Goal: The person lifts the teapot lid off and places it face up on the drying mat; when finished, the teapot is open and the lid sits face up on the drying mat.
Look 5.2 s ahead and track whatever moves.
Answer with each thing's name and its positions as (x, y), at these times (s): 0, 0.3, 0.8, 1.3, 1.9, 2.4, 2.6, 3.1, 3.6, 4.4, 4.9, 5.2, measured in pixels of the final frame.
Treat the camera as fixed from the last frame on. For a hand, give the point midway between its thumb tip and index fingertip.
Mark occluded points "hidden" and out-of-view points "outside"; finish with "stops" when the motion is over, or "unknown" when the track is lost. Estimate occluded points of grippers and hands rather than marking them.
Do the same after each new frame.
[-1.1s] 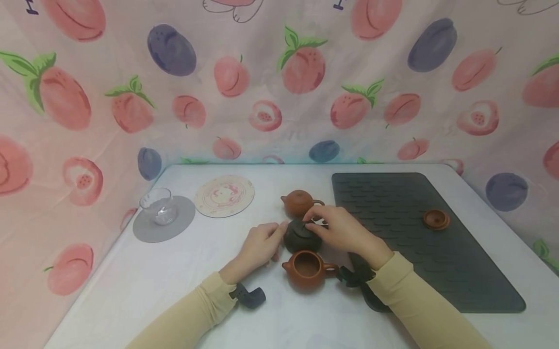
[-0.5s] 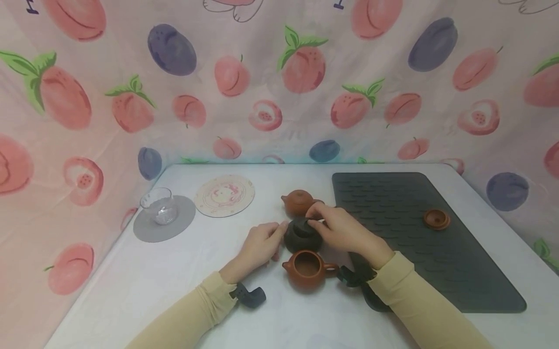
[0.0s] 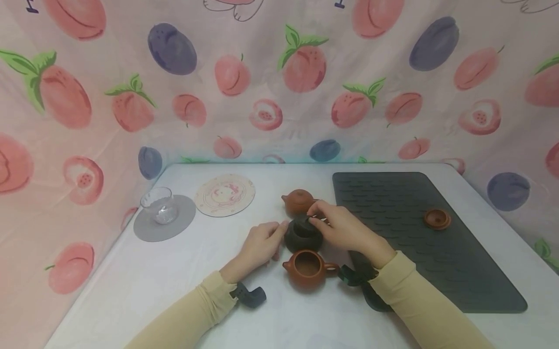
dark green teapot lid: (303, 226) (303, 225) (303, 222) (305, 217) (306, 215) (308, 210) (310, 208) (313, 203) (318, 199) (323, 193) (327, 193) (330, 194)
right hand: (310, 219) (310, 218) (311, 216) (312, 213) (314, 211) (315, 207) (316, 205) (319, 200) (320, 196) (324, 190) stops

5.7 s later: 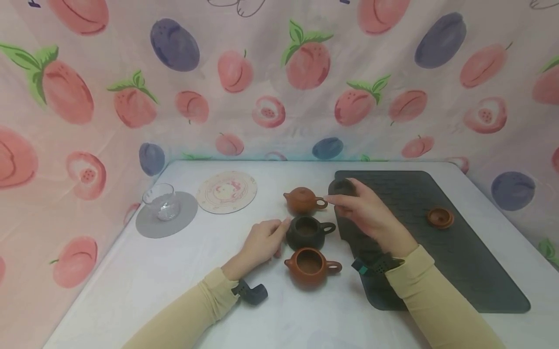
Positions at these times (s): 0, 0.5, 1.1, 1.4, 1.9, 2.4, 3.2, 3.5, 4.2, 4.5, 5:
dark green teapot lid: (341, 190) (349, 188) (347, 192) (352, 190) (358, 189) (367, 191) (376, 193) (377, 198) (380, 207) (384, 209) (385, 212)
right hand: (334, 187) (338, 186) (334, 193) (340, 188) (346, 189) (354, 192) (367, 194) (371, 199) (380, 208) (384, 210) (387, 213)

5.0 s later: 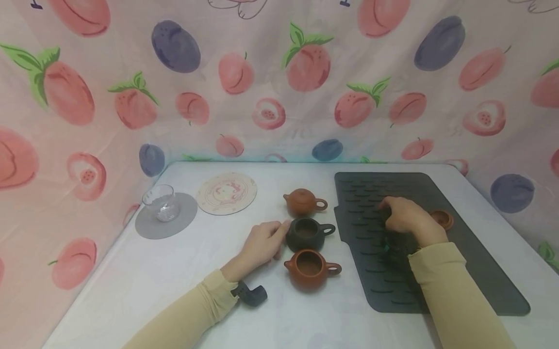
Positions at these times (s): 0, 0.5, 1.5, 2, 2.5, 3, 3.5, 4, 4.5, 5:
right hand: (387, 214) (384, 216) (380, 215) (378, 209) (376, 200) (365, 196) (350, 196) (342, 197) (336, 199) (326, 199)

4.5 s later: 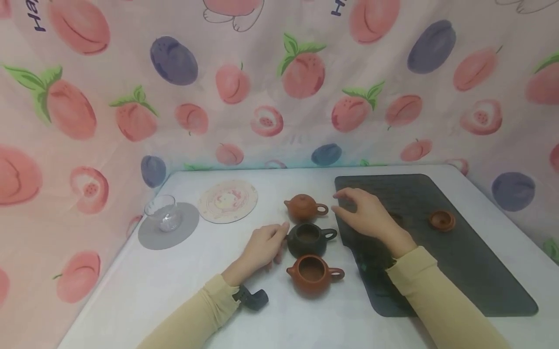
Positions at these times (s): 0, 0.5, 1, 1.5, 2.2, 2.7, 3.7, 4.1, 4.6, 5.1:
left hand: (287, 233) (288, 229) (290, 221) (289, 211) (287, 204) (288, 206) stops
right hand: (335, 202) (325, 203) (311, 205) (302, 195) (299, 202) (299, 202) (302, 201) (305, 197) (308, 194) (309, 191)

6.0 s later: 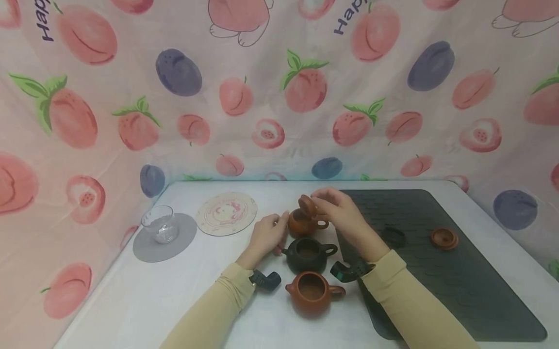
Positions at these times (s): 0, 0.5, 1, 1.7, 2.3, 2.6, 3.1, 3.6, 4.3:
brown clay teapot lid: (308, 207) (311, 203) (313, 200) (321, 205) (328, 205) (327, 213) (346, 217) (352, 225) (354, 230)
right hand: (312, 198) (314, 196) (315, 196) (316, 193) (315, 206) (316, 219) (340, 223) (352, 237) (358, 238)

